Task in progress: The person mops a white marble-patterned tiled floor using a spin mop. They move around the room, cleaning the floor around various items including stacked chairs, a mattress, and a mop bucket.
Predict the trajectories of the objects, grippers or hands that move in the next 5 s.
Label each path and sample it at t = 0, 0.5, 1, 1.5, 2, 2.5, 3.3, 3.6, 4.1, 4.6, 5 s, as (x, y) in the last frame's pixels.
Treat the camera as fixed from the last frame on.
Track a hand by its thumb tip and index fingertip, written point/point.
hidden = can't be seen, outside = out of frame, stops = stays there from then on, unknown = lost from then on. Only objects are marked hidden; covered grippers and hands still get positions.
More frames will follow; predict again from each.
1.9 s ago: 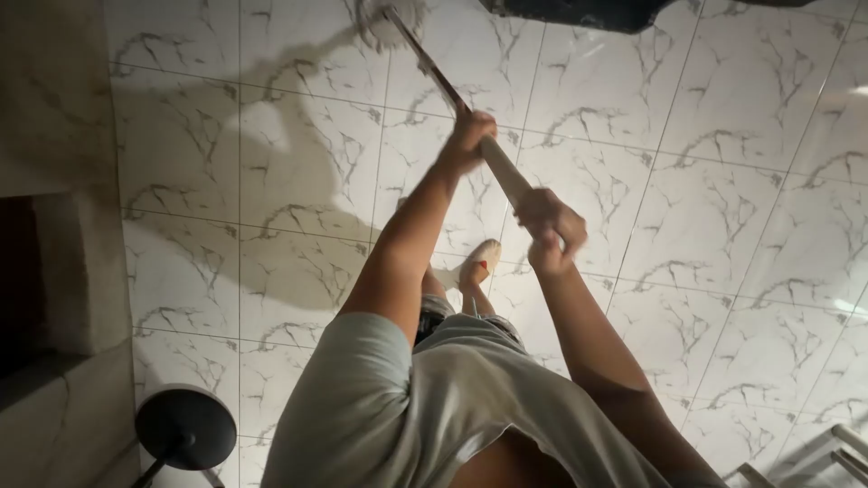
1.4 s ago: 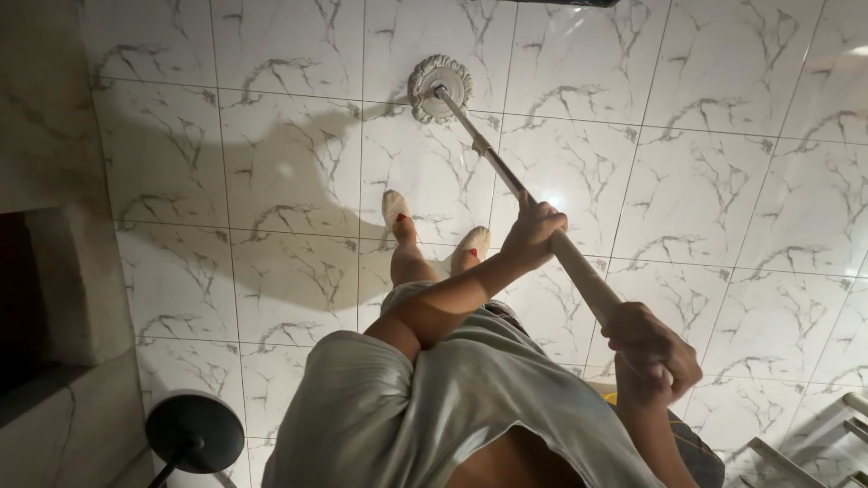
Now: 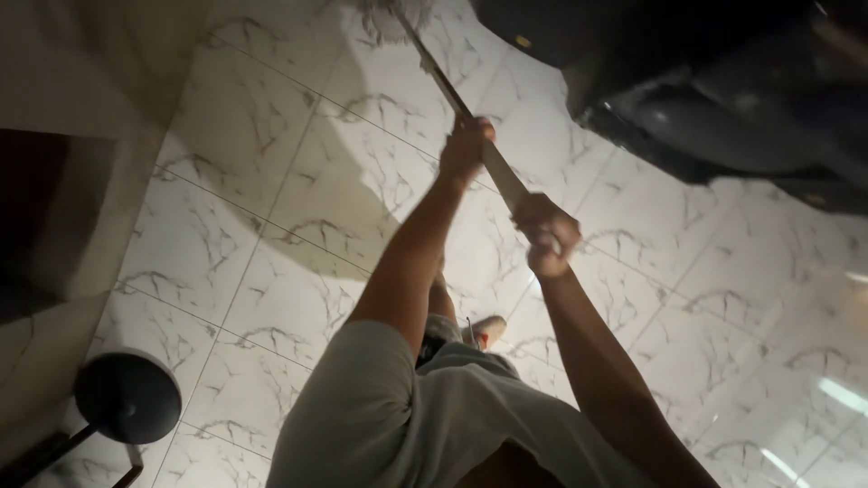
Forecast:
spin mop with round white head: (456, 103) (456, 102) (413, 6) outside outside outside outside (453, 36) (323, 2) (402, 104) (311, 61)
left hand: (485, 144)/(490, 141) (514, 160)/(513, 153) (471, 63)/(472, 61) (556, 54)/(555, 46) outside outside (478, 13)/(478, 6) (523, 68)/(526, 63) (384, 42)/(385, 31) (482, 125)/(482, 116) (381, 79)/(383, 71)
right hand: (545, 233)/(527, 229) (576, 216)/(556, 223) (512, 78)/(498, 86) outside outside outside (585, 12)/(576, 11) (642, 54)/(625, 55) (429, 55)/(420, 65) (565, 161)/(556, 166) (414, 112)/(413, 119)

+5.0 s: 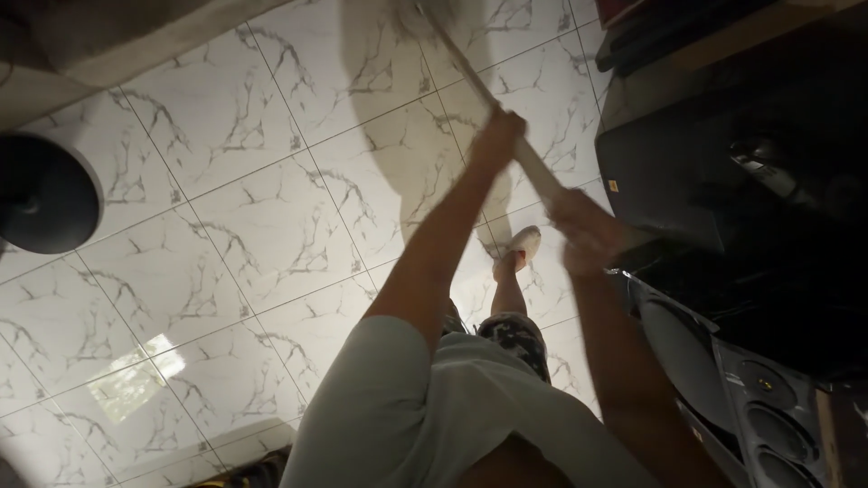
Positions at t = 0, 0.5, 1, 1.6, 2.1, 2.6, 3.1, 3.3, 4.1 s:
spin mop with round white head: (487, 98) (473, 207) (409, 97) (436, 212) (391, 136) (489, 307) (515, 374) (486, 332) outside
left hand: (512, 139)/(519, 135) (514, 256)/(524, 247) (455, 132)/(460, 127) (489, 252)/(492, 248) (430, 165)/(435, 159) (523, 320)/(527, 316) (548, 363)/(550, 363) (519, 317)/(523, 314) (473, 471)/(477, 469)
right hand: (560, 239)/(551, 239) (602, 379)/(579, 367) (483, 222)/(477, 221) (535, 390)/(518, 373) (450, 269)/(445, 266) outside/(573, 478) outside outside outside

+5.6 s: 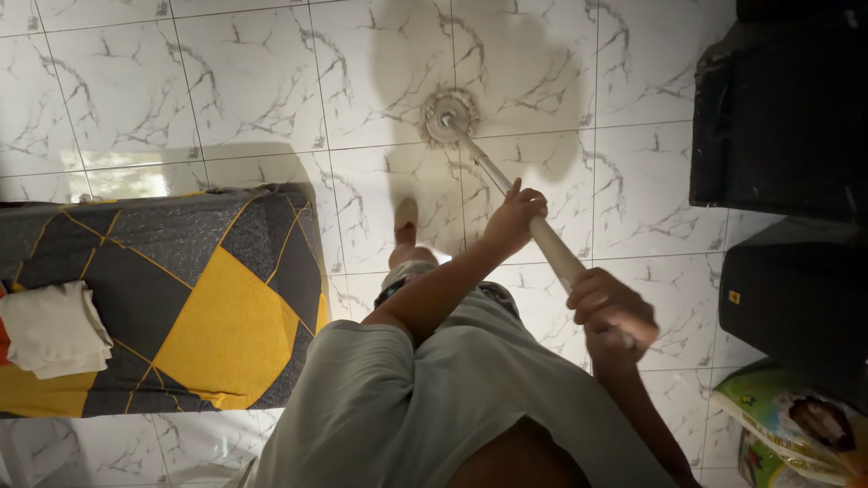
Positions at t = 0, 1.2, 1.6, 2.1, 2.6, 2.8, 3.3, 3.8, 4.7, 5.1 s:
spin mop with round white head: (499, 179) (396, 126) (332, 75) (313, 132) (280, 113) (349, 154) (527, 293) (554, 238) (600, 173) (630, 111)
left hand: (540, 219)/(543, 216) (455, 176)/(458, 171) (384, 114)/(388, 113) (388, 173)/(388, 167) (343, 143)/(344, 139) (410, 185)/(412, 182) (547, 330)/(551, 330) (552, 274)/(555, 278) (576, 257)/(576, 253) (597, 181)/(595, 183)
right hand: (605, 323)/(594, 330) (430, 230)/(442, 238) (368, 171)/(376, 182) (364, 213)/(380, 228) (332, 194)/(338, 202) (414, 256)/(417, 263) outside/(571, 476) (583, 416)/(572, 402) (650, 323)/(622, 317) (654, 241)/(625, 227)

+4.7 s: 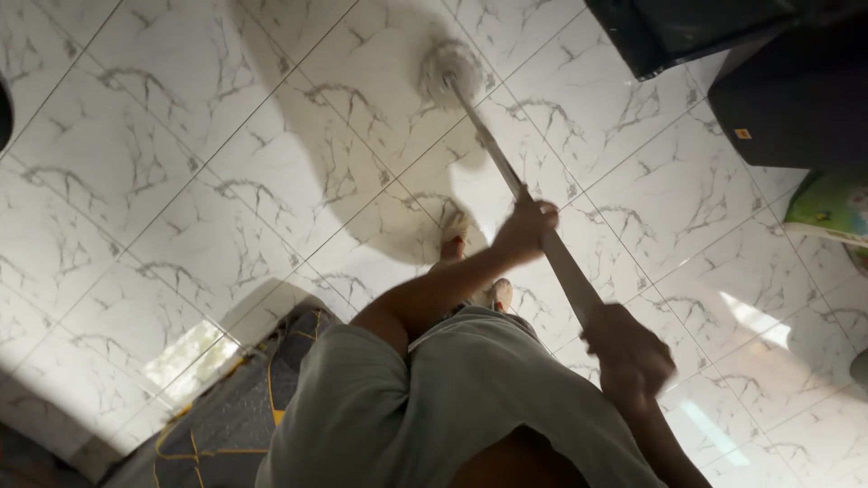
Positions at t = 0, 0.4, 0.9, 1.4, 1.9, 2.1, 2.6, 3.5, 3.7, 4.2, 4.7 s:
spin mop with round white head: (509, 175) (497, 101) (536, 158) (557, 98) (583, 201) (600, 257) (616, 187) (654, 229) (648, 239) (563, 316) (501, 235)
left hand: (549, 236)/(547, 231) (525, 151)/(524, 154) (557, 215)/(558, 207) (565, 158)/(562, 158) (586, 228)/(586, 212) (590, 305)/(587, 303) (591, 206)/(595, 205) (620, 246)/(624, 249) (615, 254)/(622, 256) (568, 331)/(575, 329) (509, 243)/(517, 241)
right hand: (611, 341)/(591, 334) (569, 262)/(545, 247) (597, 298)/(590, 309) (616, 241)/(595, 237) (644, 369)/(627, 370) (696, 479)/(663, 456) (678, 350)/(649, 337) (722, 405)/(690, 389) (706, 406)/(680, 393) outside (574, 391)/(565, 389)

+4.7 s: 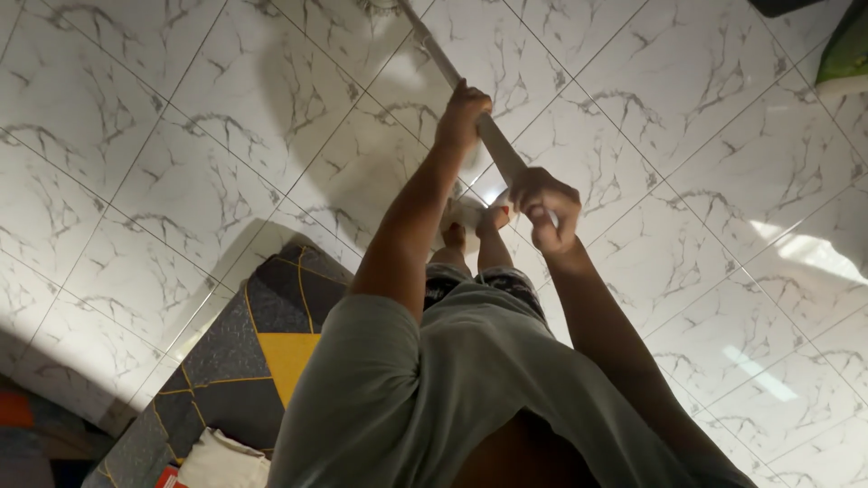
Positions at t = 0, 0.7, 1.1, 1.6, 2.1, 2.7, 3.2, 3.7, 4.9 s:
spin mop with round white head: (450, 73) (496, 110) (505, 122) (599, 276) (581, 204) (543, 284) (429, 182) (449, 258) (340, 277)
left hand: (480, 120)/(487, 113) (528, 156)/(529, 152) (516, 162)/(525, 154) (610, 308)/(612, 307) (572, 217)/(576, 219) (566, 287)/(576, 282) (466, 183)/(467, 181) (509, 265)/(511, 261) (409, 244)/(407, 240)
right hand: (535, 205)/(527, 213) (559, 272)/(549, 270) (566, 273)/(556, 276) outside/(700, 479) (636, 370)/(621, 363) (697, 459)/(668, 435) (530, 300)/(522, 299) (605, 411)/(591, 398) (453, 386)/(451, 372)

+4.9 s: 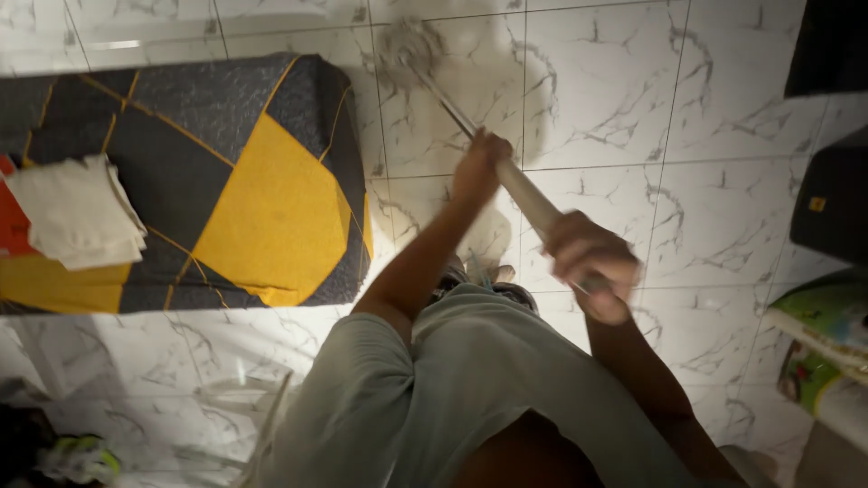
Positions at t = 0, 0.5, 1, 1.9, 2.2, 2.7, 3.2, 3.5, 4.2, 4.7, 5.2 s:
spin mop with round white head: (465, 126) (481, 202) (509, 292) (507, 265) (469, 199) (573, 276) (570, 193) (616, 274) (655, 259) (713, 347) (759, 218)
left hand: (503, 161)/(506, 155) (510, 206)/(515, 202) (536, 276)/(537, 276) (543, 264)/(546, 266) (493, 211)/(498, 210) (584, 312)/(595, 313) (564, 204)/(567, 202) (607, 285)/(613, 285) (624, 257)/(630, 256) (678, 373)/(677, 373) (689, 239)/(692, 239)
right hand: (597, 292)/(571, 282) (597, 329)/(582, 337) (642, 465)/(645, 461) (623, 438)/(621, 446) (552, 340)/(547, 349) outside (619, 358)/(606, 350) (703, 461)/(685, 453) (721, 431)/(700, 416) outside (795, 380)/(772, 371)

